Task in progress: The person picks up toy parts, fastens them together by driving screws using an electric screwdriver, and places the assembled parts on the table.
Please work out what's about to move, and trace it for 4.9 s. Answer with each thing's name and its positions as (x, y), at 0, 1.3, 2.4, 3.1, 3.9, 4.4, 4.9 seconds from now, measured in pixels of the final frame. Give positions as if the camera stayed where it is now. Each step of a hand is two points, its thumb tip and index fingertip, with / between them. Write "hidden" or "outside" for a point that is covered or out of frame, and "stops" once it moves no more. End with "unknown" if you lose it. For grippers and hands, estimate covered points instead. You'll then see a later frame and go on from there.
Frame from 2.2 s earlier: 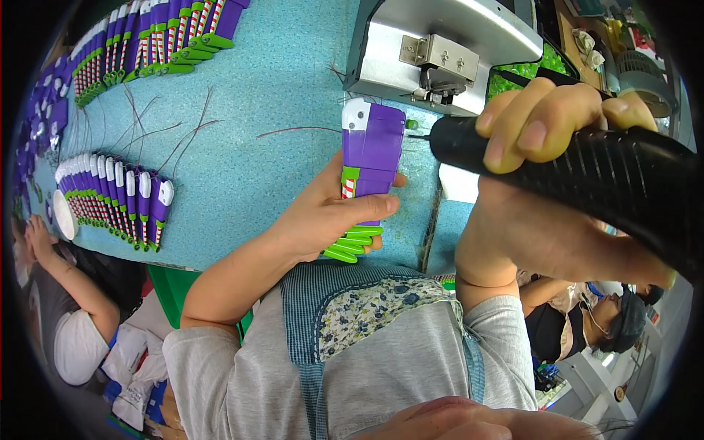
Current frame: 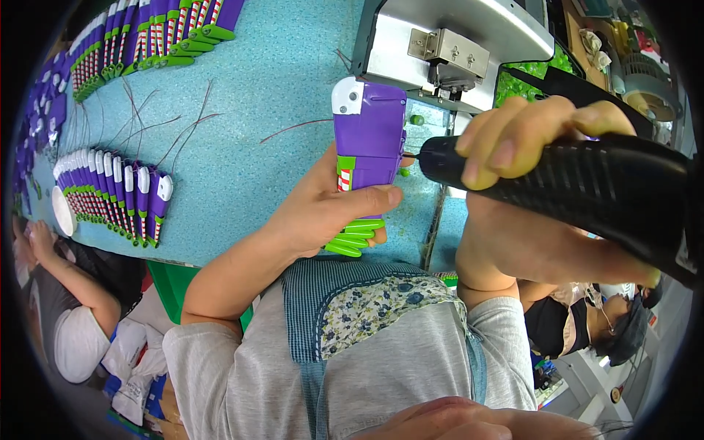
black electric screwdriver: (561, 185) (592, 158) (611, 199) (585, 209) (591, 153) (558, 163) (573, 164)
bunch of purple toy wings: (207, 19) (207, 19) (283, 92) (376, 191) (387, 182) (387, 180) (396, 181)
right hand: (626, 335)/(595, 85) (650, 220)/(598, 98) (647, 274)/(634, 131) (640, 327)/(639, 119) (661, 282)/(652, 88) (638, 282)/(591, 76) (656, 308)/(639, 87)

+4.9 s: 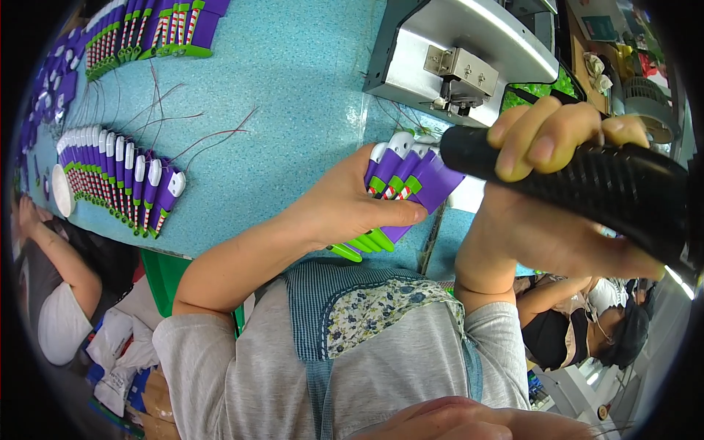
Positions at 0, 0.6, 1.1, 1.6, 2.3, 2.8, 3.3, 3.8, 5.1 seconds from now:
black electric screwdriver: (572, 178) (571, 168) (588, 131) (533, 186) (568, 218) (587, 163) (574, 176) (573, 164) (568, 170)
bunch of purple toy wings: (401, 189) (404, 188) (405, 191) (396, 195) (396, 172) (380, 179) (383, 182) (377, 176) (378, 172)
left hand: (424, 215)/(408, 172) (427, 214)/(406, 169) (428, 214)/(407, 169) (434, 222)/(414, 172) (423, 205)/(402, 150) (411, 213)/(392, 177) (414, 218)/(395, 176) (408, 207)/(392, 168) (413, 200)/(406, 176)

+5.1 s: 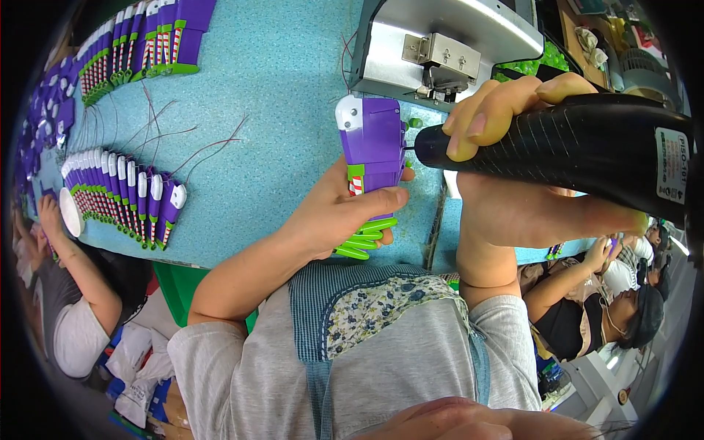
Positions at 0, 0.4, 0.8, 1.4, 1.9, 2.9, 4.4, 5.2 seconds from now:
black electric screwdriver: (561, 148) (559, 152) (555, 149) (575, 92) (556, 168) (576, 167) (589, 207) (592, 200)
bunch of purple toy wings: (372, 168) (373, 169) (372, 167) (368, 164) (368, 164) outside hidden hidden
bunch of purple toy wings: (176, 36) (176, 36) (176, 36) (176, 36) (176, 36) (176, 36) (149, 7) outside
left hand: (408, 194)/(402, 170) (408, 199)/(398, 168) (409, 198)/(399, 168) (406, 192)/(399, 163) (406, 193)/(397, 164) outside (202, 17)/(170, 28) (197, 3)/outside
right hand: (635, 253)/(554, 65) (635, 266)/(561, 62) (646, 290)/(565, 43) unknown

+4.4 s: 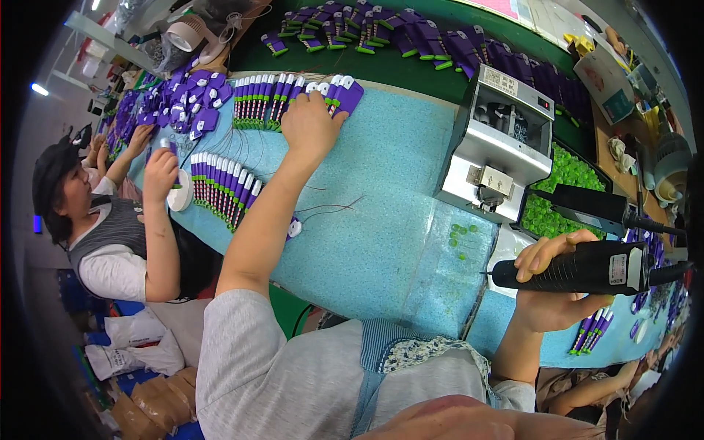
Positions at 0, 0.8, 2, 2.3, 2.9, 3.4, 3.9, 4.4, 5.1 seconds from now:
black electric screwdriver: (572, 269) (569, 261) (568, 210) (543, 247) (557, 195) (531, 236) (541, 210) (523, 230) (507, 235)
bunch of purple toy wings: (332, 101) (334, 90) (432, 265) (438, 270) (445, 262) (444, 269) (446, 262) (447, 267) (447, 268)
left hand: (342, 111)/(318, 109) (340, 98)/(312, 81) (439, 279)/(435, 259) (446, 286)/(444, 262) (455, 275)/(450, 253) (456, 282)/(450, 258) (456, 277)/(451, 250) (460, 282)/(454, 255) (465, 283)/(464, 251)
right hand: (614, 306)/(573, 230) (613, 294)/(569, 222) (623, 282)/(565, 165) (605, 320)/(546, 191) (634, 258)/(566, 143) (595, 293)/(531, 181) (621, 278)/(549, 160) (591, 288)/(522, 176) (575, 299)/(503, 189)

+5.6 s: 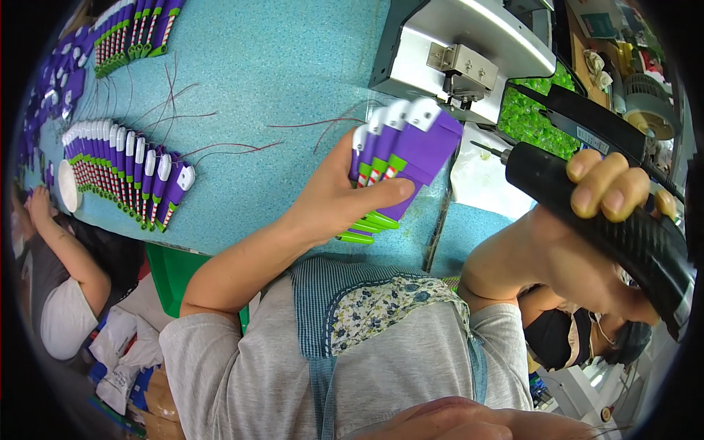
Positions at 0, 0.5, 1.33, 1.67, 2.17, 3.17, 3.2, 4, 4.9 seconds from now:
black electric screwdriver: (600, 214) (597, 126) (602, 146) (593, 171) (582, 159) (575, 159) (579, 152) (567, 171) (586, 172)
bunch of purple toy wings: (394, 163) (383, 169) (393, 175) (387, 175) (388, 175) (379, 161) (378, 161) (372, 158) hidden
left hand: (412, 188)/(398, 136) (416, 195)/(402, 175) (419, 205)/(409, 176) (416, 199)/(409, 185) (417, 201)/(411, 183) (414, 185)/(416, 170) (416, 184)/(417, 169) (411, 177)/(413, 169) unknown
right hand: (654, 335)/(672, 196) (650, 259)/(653, 86) (650, 284)/(651, 85) (640, 303)/(640, 104) (640, 288)/(601, 83) (639, 280)/(610, 90) (645, 282)/(626, 86) (624, 288)/(560, 89) (643, 222)/(596, 123)

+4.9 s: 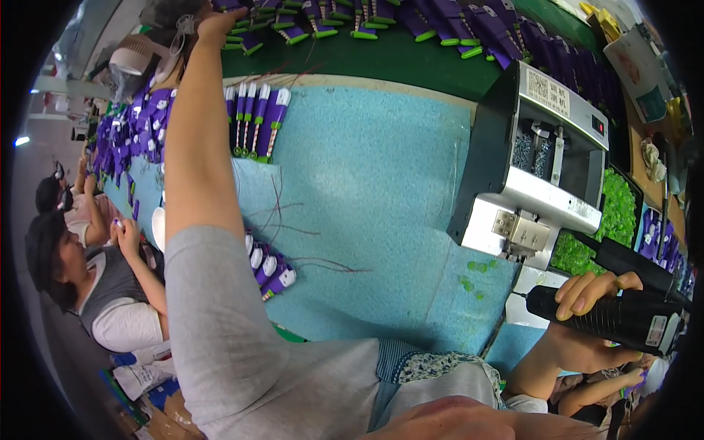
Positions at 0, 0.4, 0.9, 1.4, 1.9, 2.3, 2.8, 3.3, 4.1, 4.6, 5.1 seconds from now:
black electric screwdriver: (603, 316) (599, 315) (581, 353) (587, 361) (592, 348) (580, 353) (560, 346) (564, 349) (529, 324) (629, 309) (622, 278)
pair of purple toy wings: (276, 279) (276, 279) (276, 279) (276, 279) (276, 279) (276, 279) (293, 272) (354, 291) (426, 365) (441, 308) (454, 310)
left hand: (245, 10)/(221, 6) (255, 9)/(255, 9) (438, 310)/(447, 289) (451, 252)/(470, 240) (513, 249)/(512, 247) (424, 301)/(420, 289) (301, 281)/(283, 268) (363, 279)/(326, 246) (425, 377)/(461, 341) (465, 298)/(463, 270) (481, 305)/(482, 271)
right hand: (642, 358)/(626, 266) (632, 373)/(624, 259) (606, 397)/(597, 315) (604, 392)/(591, 325) (610, 381)/(594, 310) (610, 386)/(602, 316) (601, 380)/(576, 304) (603, 381)/(576, 308) (465, 358)/(511, 281) (640, 373)/(650, 262) (659, 337)/(639, 231)

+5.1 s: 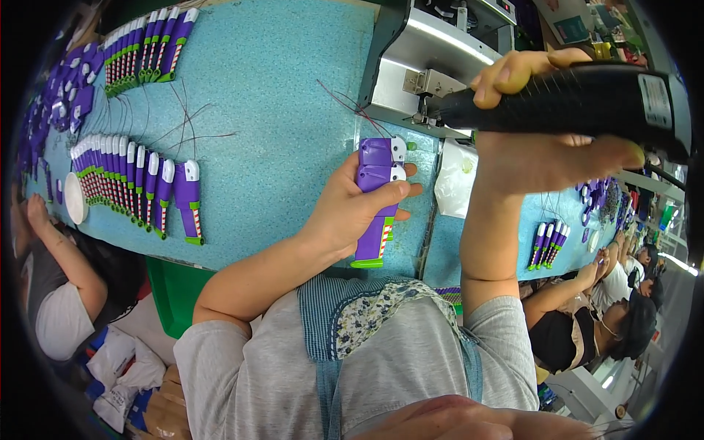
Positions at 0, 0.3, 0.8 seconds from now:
black electric screwdriver: (563, 104) (549, 188) (537, 182)
right hand: (629, 174)/(563, 42) (608, 277)/(553, 125) (592, 265)/(530, 128)

